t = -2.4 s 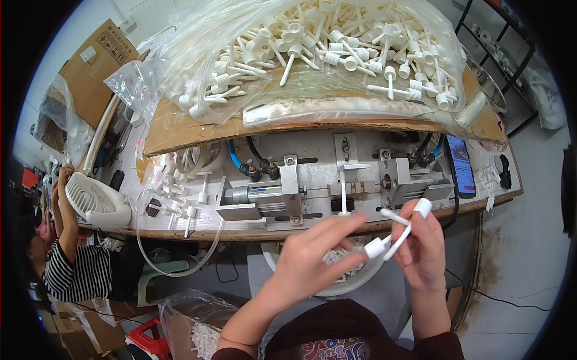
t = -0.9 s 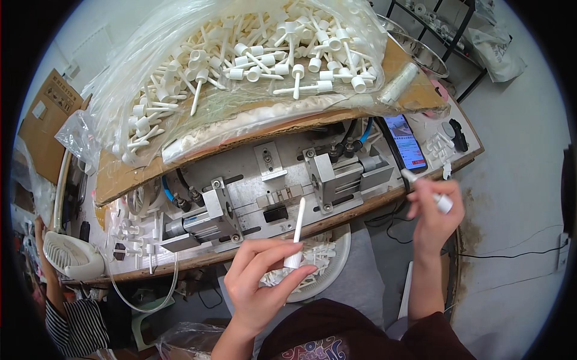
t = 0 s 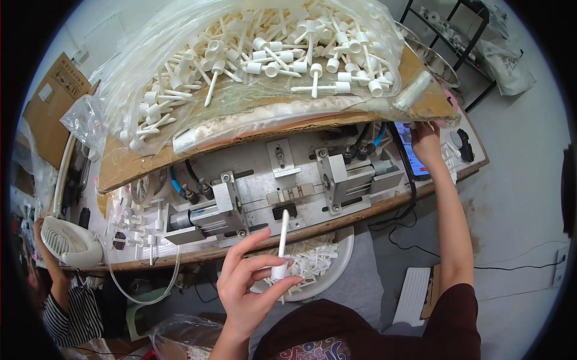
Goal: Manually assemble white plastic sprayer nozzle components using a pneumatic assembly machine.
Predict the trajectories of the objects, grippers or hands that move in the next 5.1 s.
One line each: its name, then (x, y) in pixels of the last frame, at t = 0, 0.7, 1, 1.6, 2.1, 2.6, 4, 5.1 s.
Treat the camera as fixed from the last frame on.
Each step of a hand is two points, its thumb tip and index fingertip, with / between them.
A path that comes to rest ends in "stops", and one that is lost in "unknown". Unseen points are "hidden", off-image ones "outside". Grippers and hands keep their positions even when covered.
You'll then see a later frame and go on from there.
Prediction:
white plastic nozzle stem: (283, 247) (283, 202) (283, 193) (281, 193) (307, 251) (296, 262) (299, 266) (291, 278)
white plastic nozzle stem: hidden (451, 167) (406, 212) (429, 188) (438, 153) hidden (285, 196) (290, 236)
left hand: (296, 276)/(280, 256) (294, 243)/(291, 227) (294, 235)/(292, 218) (289, 234)/(289, 217) (307, 287)/(307, 272) (299, 293)/(297, 280) (298, 282)/(296, 268) (288, 287)/(288, 281)
right hand: (415, 130)/(412, 115) (432, 160)/(428, 152) (394, 227)/(391, 185) (428, 193)/(430, 183) (443, 147)/(435, 153) (437, 147)/(430, 153) (294, 240)/(295, 226) (295, 265)/(298, 246)

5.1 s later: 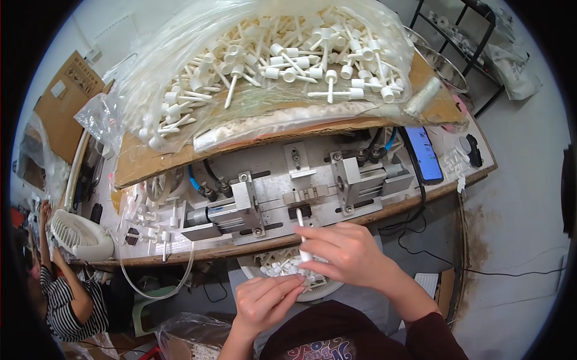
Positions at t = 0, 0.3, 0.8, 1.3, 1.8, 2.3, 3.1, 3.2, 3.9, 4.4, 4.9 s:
white plastic nozzle stem: (302, 277) (293, 290) (300, 289) (300, 288) (301, 289) hidden hidden hidden hidden hidden hidden
right hand: (306, 264)/(310, 245) (372, 218)/(374, 207) (445, 177)/(435, 177) (452, 173)/(444, 170) (444, 168)/(440, 165) (442, 162)/(438, 164) (449, 159)/(442, 164) (450, 160)/(443, 164) (434, 151)/(427, 153) (440, 147)/(438, 148) (437, 149)/(431, 150)

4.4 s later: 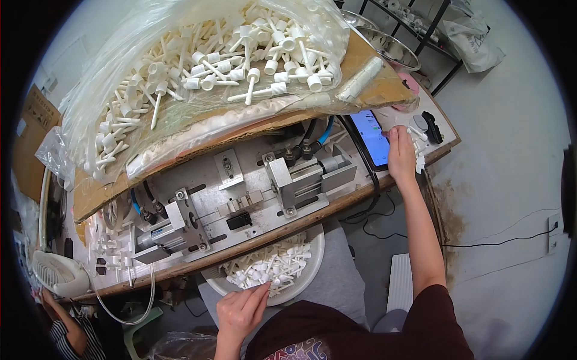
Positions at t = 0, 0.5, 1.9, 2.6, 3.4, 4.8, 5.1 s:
left hand: (265, 293)/(267, 285) (265, 293)/(267, 285) (268, 289)/(270, 281) (187, 180)/(180, 151) (232, 78)/(214, 51) (178, 101)/(188, 79) (142, 75)/(151, 62)
right hand: (394, 130)/(392, 131) (390, 132)/(383, 134) (401, 154)/(393, 160) (403, 156)/(395, 160) (405, 155)/(396, 160) (404, 155)/(396, 159) (400, 153)/(397, 149)

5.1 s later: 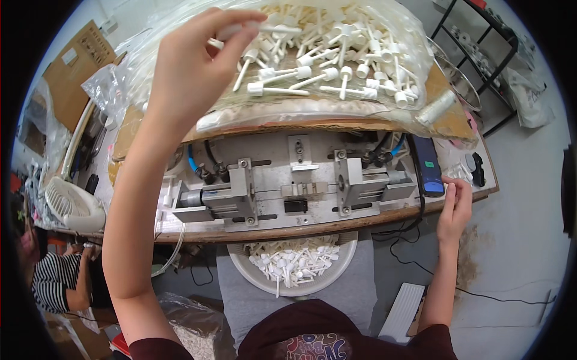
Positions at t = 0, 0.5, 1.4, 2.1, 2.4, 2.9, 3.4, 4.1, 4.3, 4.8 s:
white plastic nozzle stem: (219, 44) (305, 241) (296, 193) (294, 188) (282, 199) hidden hidden hidden hidden hidden
white plastic nozzle stem: (266, 28) (299, 226) (256, 215) (257, 218) (290, 220) (296, 186) (289, 191) hidden hidden hidden
white plastic nozzle stem: (352, 92) (352, 92) (352, 92) (352, 92) (352, 92) (343, 94) (340, 181) (296, 198) (295, 192) (288, 203)
white plastic nozzle stem: (275, 90) (275, 90) (275, 90) (275, 90) (275, 90) (275, 90) (275, 90) (276, 92) (266, 109) (277, 197)
left hand: (249, 35)/(257, 26) (277, 218)/(300, 209) (270, 256)/(261, 228) (265, 255)/(259, 227) (286, 247)/(285, 227) (297, 229)/(299, 212) (291, 211)/(291, 189) (270, 100)/(273, 81) (262, 120)/(268, 97) (275, 235)/(274, 207)
right hand: (449, 184)/(447, 180) (312, 275)/(311, 254) (299, 232)/(296, 215) (299, 229)/(296, 210) (344, 106)/(346, 89) (359, 99)/(352, 89) (344, 191)/(345, 184) (304, 232)/(303, 219) (304, 231)/(300, 215) (310, 118)/(305, 102)

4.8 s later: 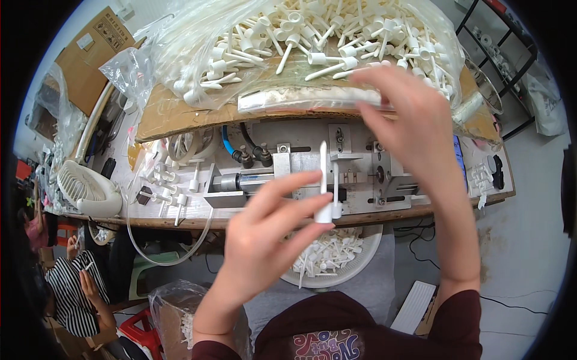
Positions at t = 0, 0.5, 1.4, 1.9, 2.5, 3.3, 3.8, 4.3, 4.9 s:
white plastic nozzle stem: (324, 184) (339, 176) (335, 186) (338, 184) hidden hidden hidden hidden hidden
white plastic nozzle stem: (334, 68) (341, 60) (379, 191) (379, 211) (342, 204) (337, 186) hidden hidden hidden
white plastic nozzle stem: (359, 70) (384, 116) (419, 220) (424, 216) (415, 198) (388, 201) (339, 194) (350, 209) (337, 204)
left hand: (319, 224)/(324, 194) (336, 223)/(340, 205) (334, 228)/(339, 209) (342, 229)/(350, 204) (344, 241)/(342, 220) (358, 239)/(364, 215) (335, 232)/(338, 211) (342, 250)/(349, 230) (334, 237)/(339, 218)
right hand: (361, 107)/(358, 90) (358, 64)/(350, 57) (390, 202)/(398, 192) (393, 213)/(397, 202) (415, 195)/(406, 179) (382, 199)/(380, 200) (275, 35)/(282, 14) (205, 72)/(223, 50) (282, 76)/(267, 43)

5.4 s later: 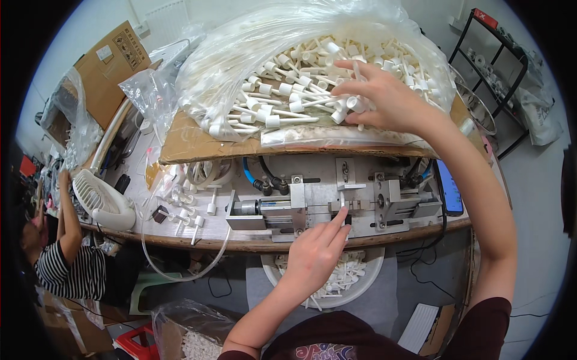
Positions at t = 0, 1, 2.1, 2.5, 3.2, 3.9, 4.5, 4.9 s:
white plastic nozzle stem: (343, 207) (342, 225) hidden hidden hidden hidden hidden hidden
white plastic nozzle stem: (355, 97) (387, 196) (348, 212) hidden hidden hidden hidden hidden
white plastic nozzle stem: hidden hidden (293, 144) (340, 214) (341, 199) (342, 208) (343, 213) hidden
white plastic nozzle stem: hidden hidden hidden (342, 110) (393, 155) (398, 225) (377, 237) (342, 208)
white plastic nozzle stem: hidden hidden hidden (352, 109) (398, 135) (398, 244) (373, 266) (389, 230)
left hand: (341, 244)/(345, 229) (340, 190)/(341, 167) (313, 142)/(310, 124) (339, 250)/(344, 232) (351, 241)/(352, 219) (343, 246)/(346, 229) (364, 270)/(373, 248) (342, 246)/(345, 230)
right hand: (352, 116)/(337, 94) (380, 227)/(385, 206) (383, 148)/(375, 132) (363, 107)/(345, 101) (397, 126)/(387, 130) (400, 208)/(392, 221) (381, 219)/(373, 249) (412, 221)/(390, 220)

